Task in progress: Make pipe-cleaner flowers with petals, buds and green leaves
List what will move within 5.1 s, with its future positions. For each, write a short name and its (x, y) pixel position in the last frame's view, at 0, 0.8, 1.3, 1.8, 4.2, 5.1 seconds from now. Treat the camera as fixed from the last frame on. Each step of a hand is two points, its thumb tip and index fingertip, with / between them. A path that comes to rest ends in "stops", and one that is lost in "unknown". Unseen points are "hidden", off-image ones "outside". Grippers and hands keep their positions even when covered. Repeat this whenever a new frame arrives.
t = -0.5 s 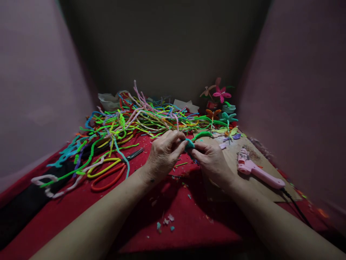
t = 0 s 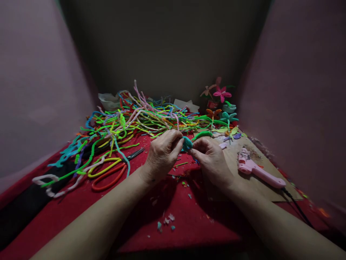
teal pipe-cleaner petal: (187, 144) (187, 146) (188, 149) (189, 150) (210, 137) (204, 128)
left hand: (184, 141)/(184, 142) (184, 142)/(185, 142) (185, 145)/(189, 147) (187, 147)/(190, 149) (210, 142)/(206, 140) (183, 148)/(180, 149)
right hand: (190, 150)/(193, 150) (190, 151)/(190, 152) (190, 157)/(191, 158) (189, 162)/(194, 164) (217, 148)/(204, 152) (203, 136)/(202, 141)

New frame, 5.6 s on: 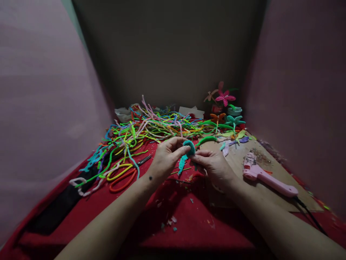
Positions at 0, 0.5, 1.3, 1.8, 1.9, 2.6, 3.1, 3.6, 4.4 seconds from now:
teal pipe-cleaner petal: (190, 147) (188, 154) (186, 158) (198, 143) (199, 141) (200, 141) (198, 142) stops
teal pipe-cleaner petal: (183, 162) (183, 162) (183, 162) (183, 162) (183, 162) (183, 143) (189, 152) (191, 150) (182, 141)
left hand: (191, 148)/(192, 144) (186, 150)/(188, 150) (185, 153)/(186, 155) (179, 147)/(176, 151) (183, 155)/(178, 155) (180, 151)/(179, 149) (192, 161)/(191, 162) (192, 157)/(191, 164) (187, 149)/(188, 154)
right hand: (191, 155)/(192, 161) (189, 159)/(189, 159) (187, 166)/(187, 174) (196, 150)/(198, 157) (196, 149)/(199, 156) (197, 149)/(196, 151) (194, 151)/(192, 149) (195, 152)/(190, 152) (197, 149)/(194, 153)

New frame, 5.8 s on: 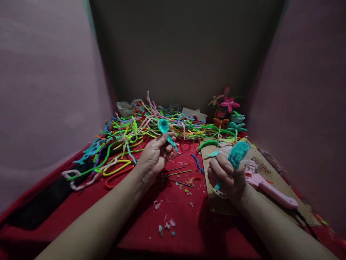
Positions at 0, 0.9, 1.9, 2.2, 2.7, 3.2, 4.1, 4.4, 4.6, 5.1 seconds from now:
teal pipe-cleaner petal: (238, 155) (211, 139) (199, 145) (197, 146) (193, 146) (196, 150) (196, 157) (197, 155) (198, 153) (199, 150)
teal pipe-cleaner petal: (164, 128) (184, 136) (195, 145) (193, 146) (190, 146) (192, 150) (192, 157) (194, 155) (194, 153) (196, 150)
left hand: (170, 134)/(173, 134) (188, 148)/(190, 147) (196, 157)/(195, 157) (196, 158)/(195, 159) (199, 157)/(196, 157) (195, 160)/(196, 160) (189, 162)/(190, 167) (190, 161)/(193, 166) (192, 160)/(192, 164) (194, 160)/(190, 158)
right hand: (237, 169)/(232, 174) (204, 151)/(205, 150) (199, 156)/(202, 157) (196, 160)/(199, 159) (196, 162)/(193, 162) (196, 161)/(195, 164) (193, 163)/(190, 164) (196, 162)/(191, 160) (196, 162)/(191, 159) (195, 161)/(187, 160)

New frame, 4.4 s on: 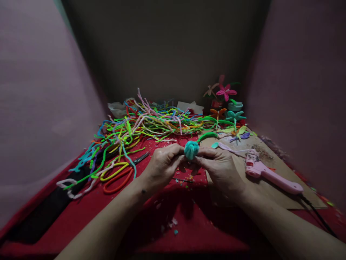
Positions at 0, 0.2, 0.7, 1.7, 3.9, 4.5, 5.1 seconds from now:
teal pipe-cleaner petal: (193, 150) (193, 148) (194, 145) (207, 134) hidden (208, 133) (205, 136)
teal pipe-cleaner petal: (189, 151) (189, 148) (191, 145) (204, 133) hidden (205, 132) (202, 135)
thin wire stem: (186, 168) (186, 168) (186, 168) (186, 168) (189, 155) (191, 157) hidden
left hand: (186, 157)/(190, 162) (187, 156)/(188, 160) (190, 156)/(186, 154) (174, 162)/(174, 163) (185, 159)/(188, 162) (190, 160)/(193, 162) (194, 159)/(190, 152)
right hand: (192, 158)/(187, 156) (192, 158)/(187, 155) (191, 157)/(183, 157) (199, 146)/(201, 146) unknown

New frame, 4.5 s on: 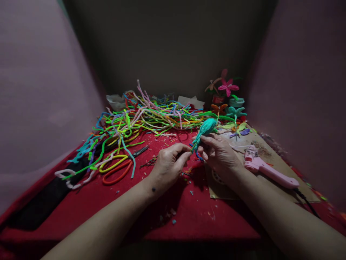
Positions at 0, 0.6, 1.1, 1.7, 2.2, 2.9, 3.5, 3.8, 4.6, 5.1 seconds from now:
teal pipe-cleaner petal: (209, 127) (205, 130) (205, 131) (205, 132) (205, 131) (207, 131) (202, 133) (199, 132) (202, 137) (201, 139)
teal pipe-cleaner petal: (206, 126) (203, 128) (202, 129) (202, 130) (203, 129) (205, 129) (200, 131) (197, 130) (199, 136) (199, 138)
left hand: (190, 153)/(193, 155) (193, 152)/(190, 146) (194, 151)/(196, 138) (186, 155)/(198, 140) (193, 148)/(192, 139) (199, 149)/(196, 141) (189, 146)/(190, 145) (185, 145)/(188, 142) (189, 150)/(191, 149) (196, 151)/(190, 150)
right hand: (201, 137)/(203, 138) (198, 141)/(200, 141) (197, 141)/(200, 141) (196, 143)/(197, 141) (197, 141)/(197, 142) (200, 140)/(202, 142) (201, 137)/(197, 145) (205, 133)/(199, 136) (205, 133)/(202, 129) (204, 133)/(204, 131)

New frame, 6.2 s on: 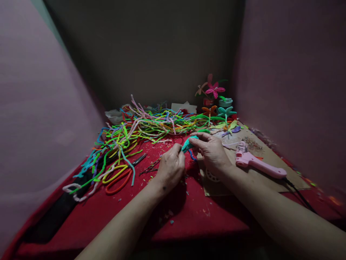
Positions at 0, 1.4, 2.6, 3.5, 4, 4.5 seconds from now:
teal pipe-cleaner petal: (187, 143) (184, 139) (181, 138) stops
right hand: (190, 139)/(192, 136) (194, 133)/(194, 129) (190, 139)/(188, 133) (187, 140)/(189, 141) (189, 140)/(193, 136) (189, 142)/(183, 132)

